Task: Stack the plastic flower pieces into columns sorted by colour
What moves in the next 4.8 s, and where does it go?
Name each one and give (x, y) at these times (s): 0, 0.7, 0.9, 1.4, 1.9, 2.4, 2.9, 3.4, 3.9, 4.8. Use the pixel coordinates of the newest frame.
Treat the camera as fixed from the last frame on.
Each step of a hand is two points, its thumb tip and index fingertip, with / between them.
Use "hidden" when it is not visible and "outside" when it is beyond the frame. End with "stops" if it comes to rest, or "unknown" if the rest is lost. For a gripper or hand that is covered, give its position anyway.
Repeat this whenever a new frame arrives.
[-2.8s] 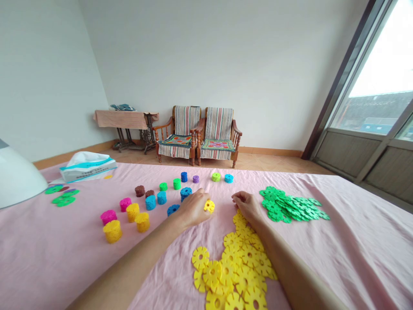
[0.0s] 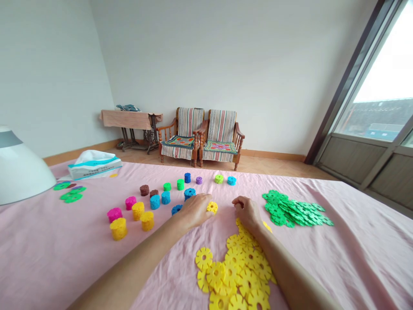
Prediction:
yellow plastic flower piece: (204, 258) (204, 258) (204, 258) (203, 259) (202, 254) (209, 203) (213, 206) (212, 205) (212, 205) hidden
yellow plastic flower piece: (216, 274) (216, 274) (216, 274) (216, 274) (216, 274) (216, 274) (216, 274) (217, 272) (214, 238) (214, 204)
left hand: (210, 213)/(212, 206) (217, 225)/(220, 223) (204, 263)/(213, 252) (197, 271)/(212, 258) (202, 264)/(208, 252) (209, 209)/(211, 201) (212, 209)/(214, 203) (217, 279)/(225, 259) (214, 248)/(220, 241) (214, 209)/(214, 207)

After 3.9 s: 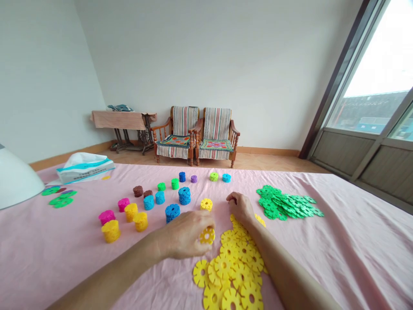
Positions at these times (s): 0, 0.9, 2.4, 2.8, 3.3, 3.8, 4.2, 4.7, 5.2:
yellow plastic flower piece: (207, 235) (208, 202) (207, 202) (207, 202) hidden hidden hidden hidden hidden
yellow plastic flower piece: hidden hidden (227, 262) (218, 222) (207, 202) stops
left hand: (207, 245)/(213, 238) (208, 207)/(208, 205) (230, 281)/(226, 262) (219, 230)/(221, 222) (205, 205)/(208, 199) (206, 203)/(209, 199) (209, 209)/(210, 201) (219, 232)/(217, 222) (219, 285)/(222, 265)

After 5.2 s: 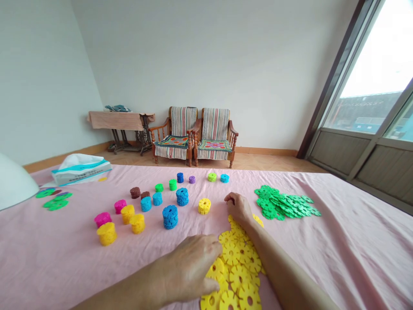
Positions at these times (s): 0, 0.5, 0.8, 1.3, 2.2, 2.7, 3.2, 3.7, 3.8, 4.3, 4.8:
yellow plastic flower piece: (214, 270) (206, 203) stops
left hand: (216, 287)/(219, 267) (206, 209)/(210, 202) (204, 206)/(206, 199) (207, 212)/(209, 198) (206, 207)/(209, 189) (207, 235)/(196, 204) (205, 234)/(196, 203) (206, 234)/(197, 204) (206, 234)/(197, 204) (214, 245)/(217, 224) (232, 262)/(234, 243)

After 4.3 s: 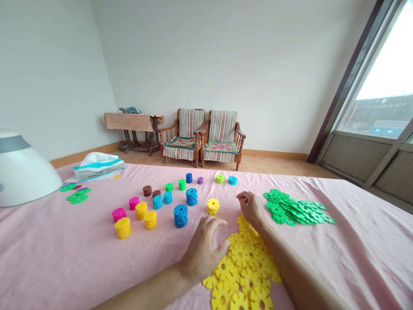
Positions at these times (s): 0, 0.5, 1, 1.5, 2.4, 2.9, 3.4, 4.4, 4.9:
yellow plastic flower piece: hidden (237, 251) (212, 201) (213, 202) (213, 201) hidden hidden hidden hidden
yellow plastic flower piece: hidden hidden hidden hidden (237, 249) (213, 199) (214, 201) stops
left hand: (224, 245)/(227, 225) (242, 263)/(244, 245) (213, 206)/(215, 197) (213, 207)/(215, 200) (236, 265)/(243, 253) (212, 203)/(217, 195) (212, 206)/(216, 198) (212, 213)/(221, 197) (212, 213)/(223, 202)

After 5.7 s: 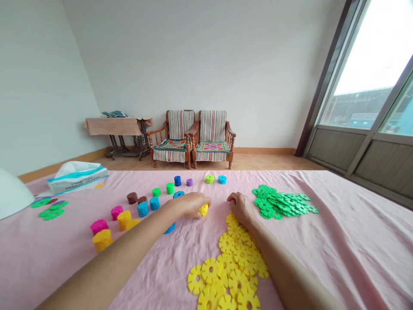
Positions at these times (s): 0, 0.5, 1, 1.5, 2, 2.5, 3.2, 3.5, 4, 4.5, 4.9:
yellow plastic flower piece: hidden hidden hidden hidden hidden (235, 214) (234, 213) (234, 213) (202, 202) (200, 206) (200, 206)
left hand: (200, 216)/(209, 210) (199, 217)/(208, 211) (198, 216)/(210, 203) (198, 214)/(207, 205) (191, 233)/(199, 237) (177, 273)/(175, 289) (175, 276)/(173, 290) (176, 274)/(174, 290) (177, 273)/(172, 290) (176, 276)/(172, 290) (176, 276)/(172, 290)
right hand: (234, 202)/(228, 202) (234, 201)/(228, 202) (234, 201)/(228, 202) (234, 202)/(228, 202) (234, 201)/(227, 202) (246, 217)/(235, 206) (240, 220)/(232, 211) (238, 219)/(233, 210) (203, 206)/(201, 199) (198, 211)/(201, 202) (198, 213)/(200, 196)

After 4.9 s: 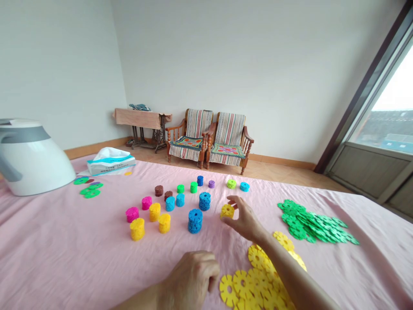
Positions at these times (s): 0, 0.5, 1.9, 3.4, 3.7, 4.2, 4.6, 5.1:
yellow plastic flower piece: hidden hidden (256, 232) (234, 209) (229, 208) stops
yellow plastic flower piece: hidden hidden hidden hidden hidden hidden (253, 231) (238, 232)
left hand: (208, 278)/(208, 292) (210, 277)/(207, 293) (208, 277)/(207, 292) (216, 239)/(213, 251) (218, 244)/(213, 256) (218, 247)/(212, 258) (218, 247)/(212, 258) (218, 247)/(214, 250)
right hand: (225, 217)/(228, 200) (225, 216)/(227, 200) (255, 239)/(257, 230) (230, 217)/(232, 207) (227, 211)/(230, 203) (226, 211)/(228, 202) (254, 233)/(251, 222) (243, 235)/(240, 230)

